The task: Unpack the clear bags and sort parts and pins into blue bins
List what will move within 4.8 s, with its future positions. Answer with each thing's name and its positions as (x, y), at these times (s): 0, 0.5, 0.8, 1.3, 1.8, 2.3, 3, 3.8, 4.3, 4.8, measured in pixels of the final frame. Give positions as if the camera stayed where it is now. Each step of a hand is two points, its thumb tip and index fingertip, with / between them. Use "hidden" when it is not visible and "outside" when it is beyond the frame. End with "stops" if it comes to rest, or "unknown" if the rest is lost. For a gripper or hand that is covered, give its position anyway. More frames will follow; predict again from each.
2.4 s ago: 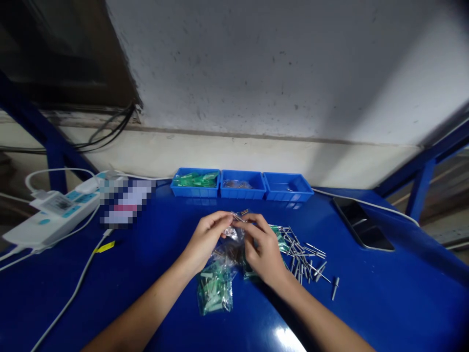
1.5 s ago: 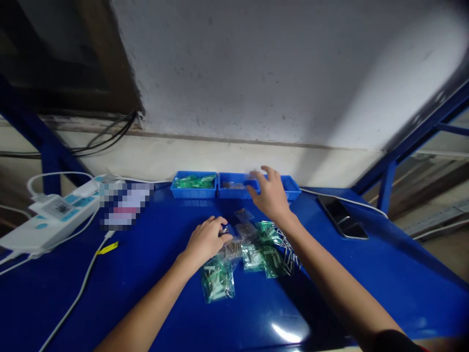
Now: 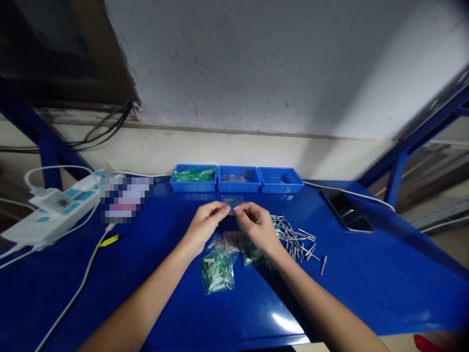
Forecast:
small clear bag of metal pins: (232, 205) (233, 209) (232, 215) (237, 204) (236, 202) (230, 210) (233, 210) (234, 212) stops
left hand: (231, 208)/(231, 212) (226, 201)/(230, 218) (231, 209)/(229, 211) (237, 216)/(239, 219) (232, 206)/(231, 213) (226, 206)/(227, 206) (225, 199)/(237, 215) (228, 211)/(233, 207) (227, 201)/(233, 214) (230, 214)/(237, 215)
right hand: (237, 210)/(237, 214) (241, 209)/(240, 211) (245, 211)/(236, 212) (243, 205)/(239, 206) (244, 204)/(240, 204) (241, 210)/(234, 212) (244, 209)/(243, 205) (241, 207)/(240, 208) (247, 213)/(240, 214) (243, 205)/(240, 211)

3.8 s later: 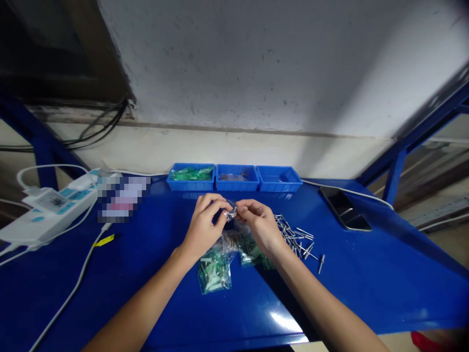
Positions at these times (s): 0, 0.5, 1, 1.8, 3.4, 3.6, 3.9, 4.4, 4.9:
small clear bag of metal pins: (231, 211) (233, 212) (234, 210) (234, 214) (244, 211) (241, 211) (234, 208) (229, 217) (225, 210)
left hand: (225, 210)/(230, 206) (224, 200)/(230, 213) (226, 214)/(234, 214) (226, 213)/(233, 212) unknown
right hand: (238, 206)/(237, 207) (244, 212)/(236, 213) (240, 204)/(236, 210) (239, 203)/(235, 217) (246, 207)/(240, 203) (244, 210)/(238, 207) (238, 218)/(231, 209) (235, 212)/(230, 216) (232, 224)/(223, 215)

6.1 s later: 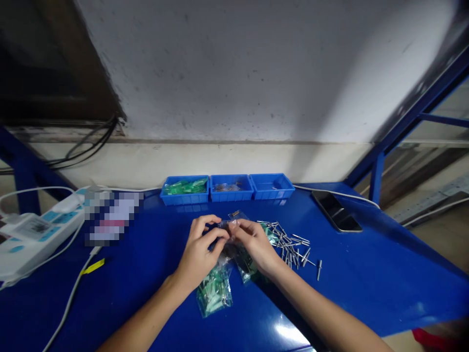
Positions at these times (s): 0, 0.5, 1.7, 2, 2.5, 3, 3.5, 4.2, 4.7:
small clear bag of metal pins: (228, 232) (224, 222) (223, 223) (226, 228) (222, 226) (227, 232) (222, 230) (224, 229) (221, 226)
left hand: (221, 235)/(227, 238) (218, 224)/(219, 226) (213, 226)/(211, 229) (221, 238)/(227, 241) (219, 227)/(219, 226) (221, 235)/(226, 235) (212, 219)/(220, 225) (218, 229)/(222, 225) (213, 223)/(211, 215)
right hand: (232, 222)/(230, 235) (238, 234)/(224, 229) (229, 217)/(229, 225) (227, 224)/(230, 232) (231, 235)/(220, 230) (228, 221)/(226, 233) (232, 229)/(226, 230) (233, 229)/(223, 226) (233, 225)/(229, 222)

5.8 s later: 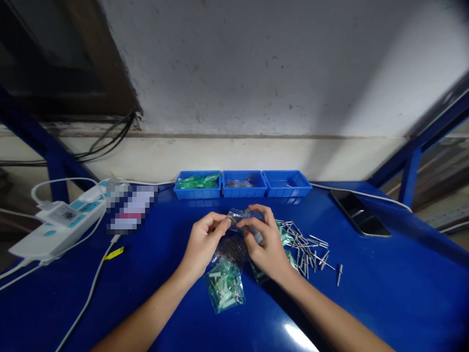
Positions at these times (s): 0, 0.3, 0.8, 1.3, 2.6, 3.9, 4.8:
small clear bag of metal pins: (237, 218) (237, 221) (234, 225) (238, 227) (246, 181) hidden hidden
small clear bag of metal pins: hidden hidden hidden hidden (249, 224) (239, 233) (236, 233)
left hand: (231, 221)/(230, 224) (231, 222)/(230, 226) (229, 221)/(229, 228) (232, 225)/(233, 219) (248, 207)/(247, 196) (229, 224)/(234, 233) (233, 231)/(232, 235)
right hand: (247, 231)/(238, 227) (243, 224)/(245, 223) (241, 225)/(241, 224) (249, 216)/(246, 224) (260, 212)/(255, 213) (250, 225)/(248, 225) (239, 234)/(240, 222)

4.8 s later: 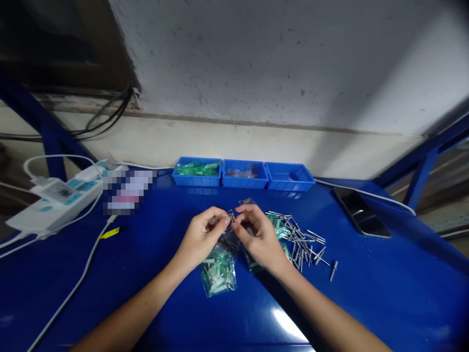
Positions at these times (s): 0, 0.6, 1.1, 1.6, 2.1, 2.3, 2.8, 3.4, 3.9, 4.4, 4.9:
small clear bag of metal pins: (232, 223) (228, 211) (233, 222) (239, 214) (246, 170) hidden hidden hidden hidden hidden hidden
small clear bag of metal pins: (246, 203) (246, 203) (246, 203) (246, 203) (246, 203) (252, 202) (230, 208) (238, 212) (235, 211) (241, 218) (232, 218)
left hand: (229, 220)/(228, 224) (225, 214)/(225, 217) (224, 220)/(233, 223) (229, 215)/(231, 217) (224, 128)/(224, 120) (250, 191)/(249, 183) (224, 206)/(224, 196) (224, 216)/(236, 221) (232, 214)/(228, 213) (234, 217)/(240, 222) (227, 211)/(224, 211)
right hand: (234, 224)/(236, 212) (238, 226)/(231, 222) (244, 210)/(233, 220) (246, 228)/(232, 224) (262, 202)/(258, 199) (262, 201)/(258, 199) (250, 208)/(246, 206) (248, 209)/(248, 213) (250, 216)/(241, 211) (244, 213)/(240, 214) (249, 207)/(245, 205)

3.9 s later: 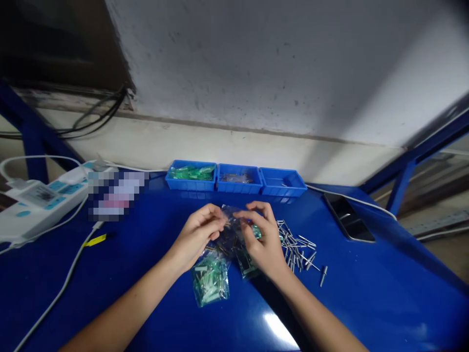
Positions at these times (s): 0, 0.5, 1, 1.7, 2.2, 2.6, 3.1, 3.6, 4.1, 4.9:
small clear bag of metal pins: (230, 220) (236, 226) (227, 226) (230, 217) (231, 227) (228, 219) (249, 173) (240, 178) stops
small clear bag of metal pins: (234, 241) (234, 241) (234, 241) (234, 241) (234, 241) (234, 241) (234, 241) (233, 225) (232, 220) (234, 216)
left hand: (227, 222)/(223, 221) (229, 225)/(235, 230) (222, 218)/(219, 219) (226, 218)/(228, 223) (220, 220)/(227, 225) (224, 214)/(227, 221) (244, 173)/(242, 158) (231, 227)/(234, 220) (234, 221)/(235, 219) (235, 213)/(236, 217)
right hand: (245, 224)/(236, 219) (239, 221)/(235, 222) (244, 215)/(240, 212) (238, 228)/(231, 225) (243, 215)/(237, 229) (238, 230)/(228, 224) (261, 211)/(261, 216) (253, 210)/(253, 210) (242, 217)/(240, 224) (237, 221)/(237, 226)

